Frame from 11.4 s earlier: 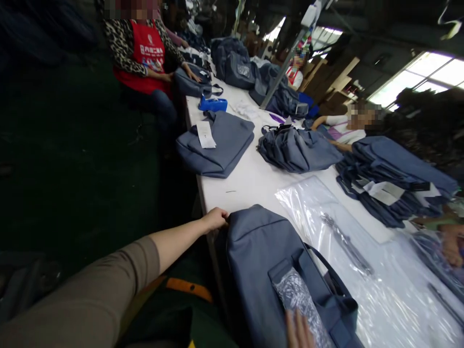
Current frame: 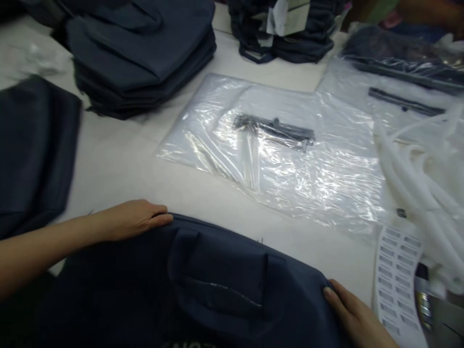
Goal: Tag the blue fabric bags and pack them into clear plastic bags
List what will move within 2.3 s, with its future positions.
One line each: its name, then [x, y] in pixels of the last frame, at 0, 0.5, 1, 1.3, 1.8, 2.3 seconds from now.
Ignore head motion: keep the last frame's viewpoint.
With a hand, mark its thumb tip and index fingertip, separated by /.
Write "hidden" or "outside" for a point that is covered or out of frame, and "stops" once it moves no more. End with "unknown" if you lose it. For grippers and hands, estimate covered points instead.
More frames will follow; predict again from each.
blue fabric bag: [210, 290] [211, 282] [204, 313] [216, 265] [212, 235] [212, 235]
clear plastic bag: [272, 150] [272, 150] [272, 150] [272, 150] [252, 149] [256, 150]
left hand: [176, 215]/[165, 224] [123, 215]/[126, 229] [158, 230]/[173, 205] [218, 233]/[226, 216] [209, 164]/[216, 159] [202, 154]/[197, 159]
right hand: [317, 286]/[313, 281] [327, 292]/[323, 293] [298, 291]/[300, 248] [231, 265]/[239, 233] [296, 209]/[301, 195] [307, 196]/[302, 200]

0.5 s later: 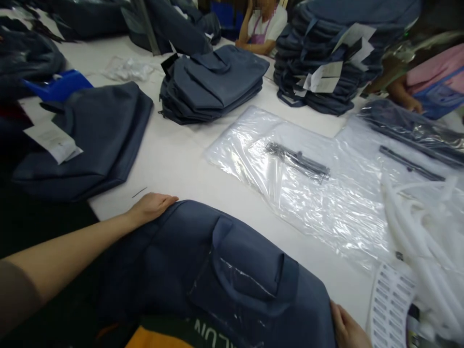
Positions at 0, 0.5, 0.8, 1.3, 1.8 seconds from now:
blue fabric bag: [225, 276] [230, 289] [231, 262] [232, 235] [232, 235]
clear plastic bag: [294, 179] [294, 179] [294, 179] [281, 172] [285, 174]
left hand: [180, 197]/[173, 209] [224, 210]/[226, 197] [245, 231]/[250, 220] [243, 176]/[247, 173] [239, 166]/[233, 169]
right hand: [329, 307]/[323, 311] [315, 278]/[318, 251] [253, 259]/[262, 236] [309, 230]/[313, 220] [319, 221]/[314, 224]

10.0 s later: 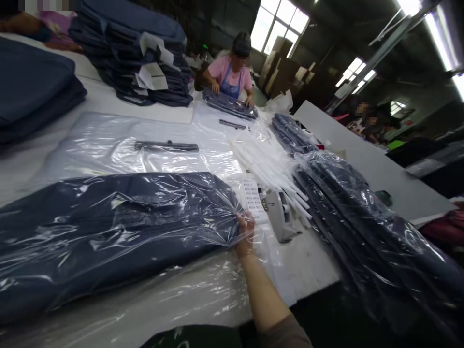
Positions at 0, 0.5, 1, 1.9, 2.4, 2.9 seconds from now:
blue fabric bag: [123, 232] [116, 234] [119, 230] [151, 228] [160, 232] [162, 228]
clear plastic bag: [130, 256] [128, 269] [122, 271] [153, 249] [158, 255] [159, 252]
right hand: [235, 224]/[234, 215] [215, 259]/[205, 242] [200, 254]/[185, 250] [249, 297]/[255, 288] [286, 287]/[284, 276] [259, 268]/[250, 271]

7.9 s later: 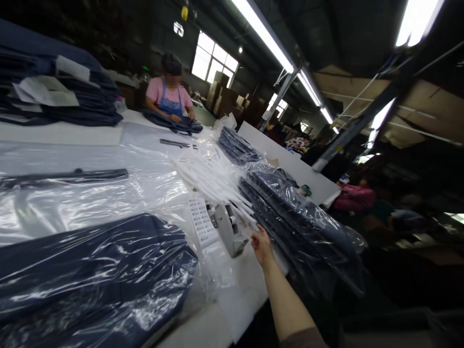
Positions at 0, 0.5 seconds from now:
right hand: [249, 233]/[250, 233] [247, 246]/[251, 251]

